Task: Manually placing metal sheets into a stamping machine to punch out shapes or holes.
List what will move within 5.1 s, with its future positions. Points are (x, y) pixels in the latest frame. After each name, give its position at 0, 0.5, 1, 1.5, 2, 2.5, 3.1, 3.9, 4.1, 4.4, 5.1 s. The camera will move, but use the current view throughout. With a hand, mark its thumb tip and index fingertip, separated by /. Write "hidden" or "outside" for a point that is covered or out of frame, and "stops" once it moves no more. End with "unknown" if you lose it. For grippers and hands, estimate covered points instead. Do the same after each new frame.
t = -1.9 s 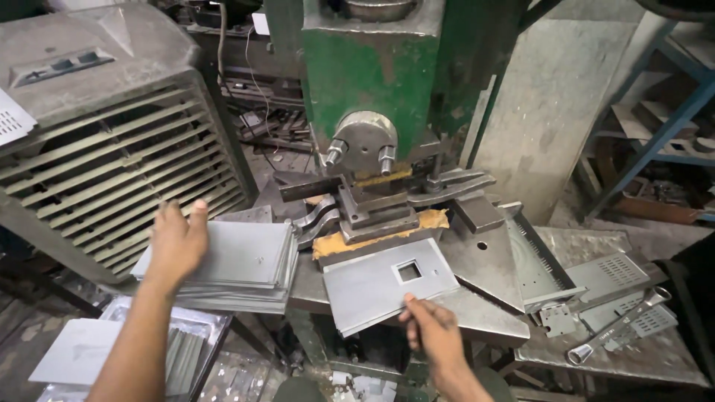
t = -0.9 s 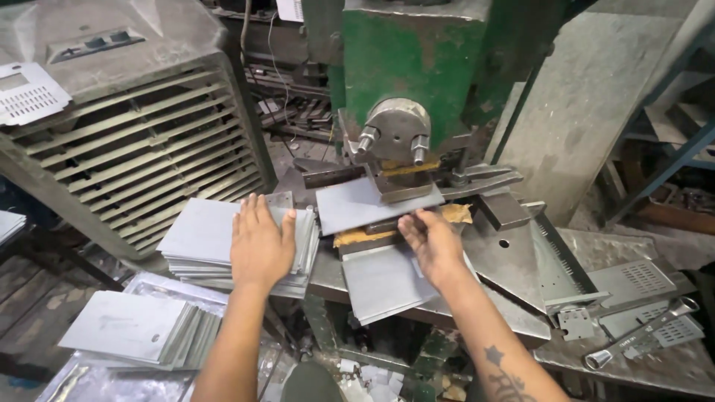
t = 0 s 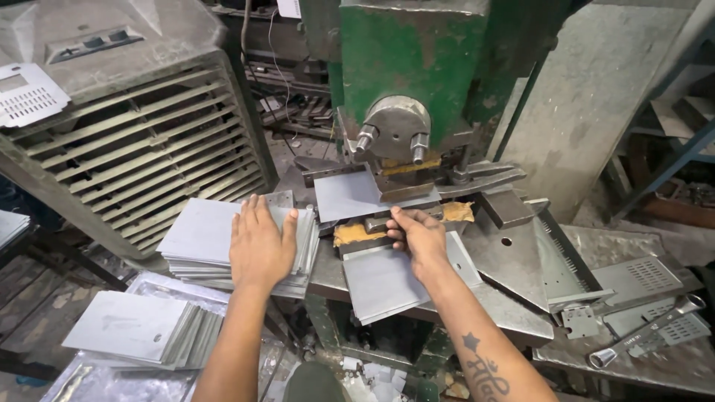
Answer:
grey metal sheet: (374, 195) (373, 195) (372, 195) (373, 199) (408, 272) (396, 278) stops
grey metal sheet: (220, 232) (220, 232) (220, 232) (220, 232) (220, 232) (236, 237) (379, 224) (369, 195) stops
left hand: (292, 213)/(259, 196) (291, 213)/(257, 196) (292, 214)/(257, 196) (296, 214)/(256, 198) (295, 214)/(255, 196) (257, 197)/(218, 184) (289, 199)/(258, 190) (294, 204)/(262, 191) stops
right hand: (396, 209)/(396, 216) (396, 209)/(397, 217) (395, 210)/(394, 216) (400, 211)/(400, 213) (434, 292)/(431, 299) (376, 300)/(368, 308) (418, 235)/(414, 237) (392, 209)/(392, 215) stops

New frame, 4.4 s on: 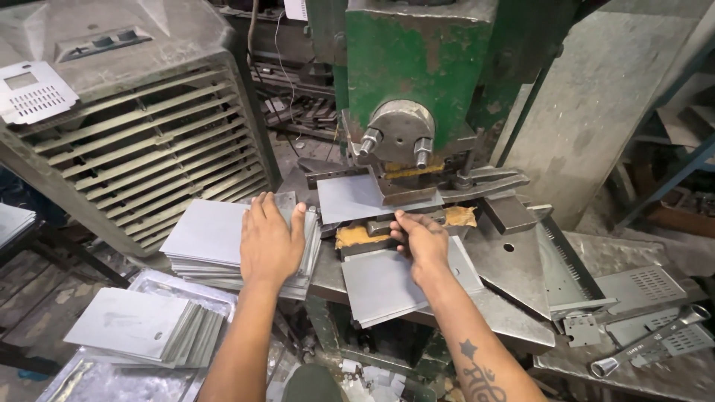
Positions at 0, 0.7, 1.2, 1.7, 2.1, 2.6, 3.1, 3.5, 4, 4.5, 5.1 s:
grey metal sheet: (377, 198) (377, 198) (382, 197) (415, 275) (406, 285) stops
grey metal sheet: (225, 232) (225, 232) (225, 232) (225, 232) (240, 237) (361, 240) (371, 200) (377, 199) (376, 200) (374, 198) (405, 252)
left hand: (300, 206)/(267, 193) (301, 206)/(267, 192) (302, 206)/(269, 192) (294, 200)/(263, 188) (241, 193)/(212, 186) (315, 194)/(293, 183) (306, 208)/(285, 195) (308, 210)/(287, 195) (323, 217)/(314, 206) (327, 218)/(313, 200) (313, 205)/(282, 190)
right hand: (399, 212)/(400, 217) (400, 212)/(401, 218) (405, 207)/(402, 208) (438, 289)/(436, 293) (409, 297)/(405, 313) (395, 254)/(398, 262) (397, 217)/(396, 221) (399, 213)/(398, 220) (399, 213)/(400, 220) (399, 212)/(399, 218) (430, 276)/(428, 281)

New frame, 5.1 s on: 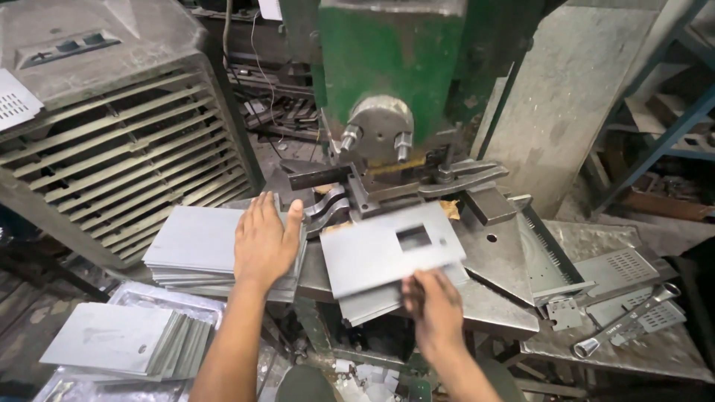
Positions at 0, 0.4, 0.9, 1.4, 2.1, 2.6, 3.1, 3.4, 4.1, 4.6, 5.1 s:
grey metal sheet: (392, 248) (395, 272) (385, 281) stops
grey metal sheet: (210, 238) (226, 239) (337, 241) (359, 206) (354, 202) (357, 199) (357, 198) (358, 198) (358, 199) (359, 198) (362, 203)
left hand: (298, 206)/(266, 193) (223, 183)/(194, 179) (312, 194)/(326, 193) (297, 202)/(274, 190) (323, 235)/(289, 185) (326, 229)/(284, 182) (323, 222)/(284, 184) (324, 222)/(281, 187) (322, 222)/(280, 187) (323, 216)/(280, 183) (304, 198)/(269, 182)
right hand: (418, 270)/(415, 275) (417, 285)/(412, 299) (359, 254)/(353, 254) (379, 217)/(372, 218) (382, 211)/(381, 216) (382, 210)/(380, 214) (387, 210)/(385, 216) (390, 210)/(389, 216) (390, 210)/(388, 216) (391, 216)/(389, 218) (395, 213)/(392, 215)

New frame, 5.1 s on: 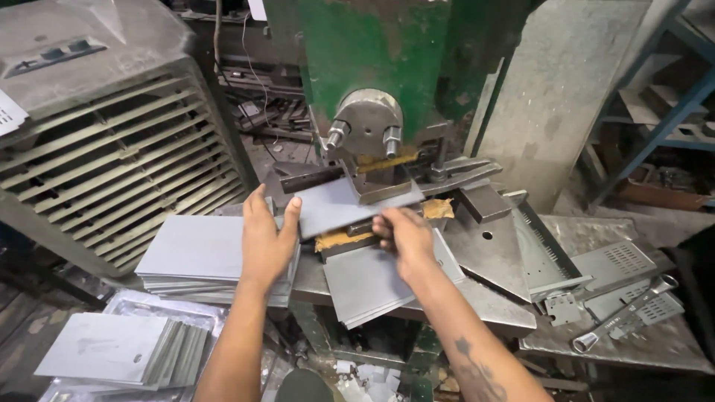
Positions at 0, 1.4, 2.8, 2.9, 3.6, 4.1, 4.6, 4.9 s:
grey metal sheet: (356, 204) (379, 280) stops
grey metal sheet: (207, 247) (354, 210) (342, 199) (341, 199) (343, 200) (348, 199) stops
left hand: (296, 201)/(261, 186) (267, 207)/(250, 197) (272, 209)/(248, 195) (273, 209)/(248, 195) (305, 233)/(267, 187) (306, 234)/(259, 189) stops
right hand: (390, 213)/(386, 215) (403, 214)/(401, 216) (371, 209)/(370, 213) (371, 210)/(371, 214) (390, 207)/(391, 212) (393, 207)/(396, 214) stops

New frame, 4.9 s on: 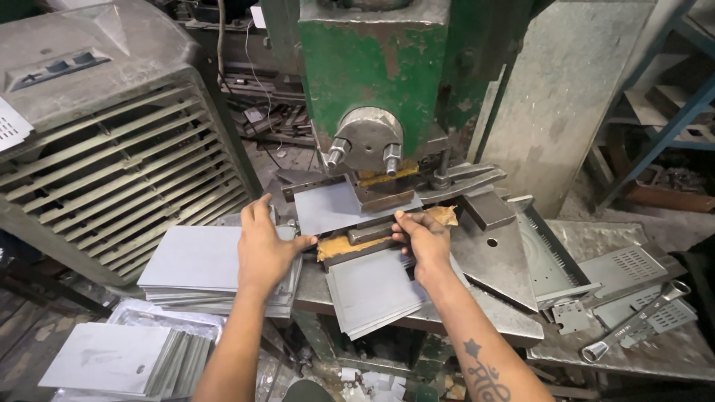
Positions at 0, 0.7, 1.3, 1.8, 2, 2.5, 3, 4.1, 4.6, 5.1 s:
grey metal sheet: (356, 205) (357, 207) (392, 270) (380, 284) stops
grey metal sheet: (208, 258) (208, 258) (208, 258) (223, 255) (299, 263) (364, 233) (348, 206) stops
left hand: (314, 240)/(265, 195) (317, 225)/(265, 191) (284, 206)/(250, 188) (212, 202)/(184, 201) (279, 211)/(251, 201) (236, 211)/(229, 206) (244, 214)/(230, 205) (314, 240)/(255, 193) stops
right hand: (400, 214)/(403, 221) (383, 223)/(383, 231) (415, 291)/(415, 301) (374, 317)/(372, 320) (336, 312)/(331, 298) (406, 238)/(405, 241) (377, 220)/(378, 228) (388, 218)/(390, 226) stops

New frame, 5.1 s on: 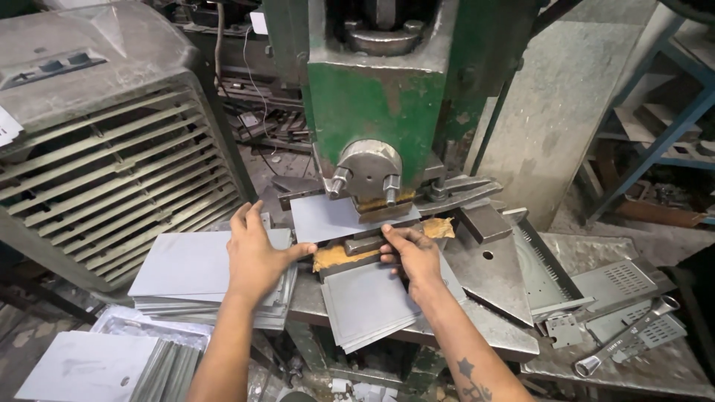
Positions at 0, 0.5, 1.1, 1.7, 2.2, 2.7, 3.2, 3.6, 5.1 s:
grey metal sheet: (352, 217) (356, 215) (358, 227) (396, 290) (382, 299) stops
grey metal sheet: (204, 265) (204, 265) (204, 265) (216, 260) (323, 273) (364, 231) (349, 215) stops
left hand: (313, 247)/(256, 201) (309, 234)/(248, 201) (303, 226)/(246, 202) (210, 195)/(208, 195) (297, 217)/(287, 208) (257, 218)/(241, 209) (268, 221)/(242, 208) (309, 245)/(256, 200) (315, 245)/(256, 203)
right hand: (386, 228)/(388, 237) (394, 226)/(391, 228) (394, 233)/(394, 236) (426, 314)/(425, 331) (353, 299)/(348, 301) (397, 236)/(398, 240) (381, 226)/(381, 232) stops

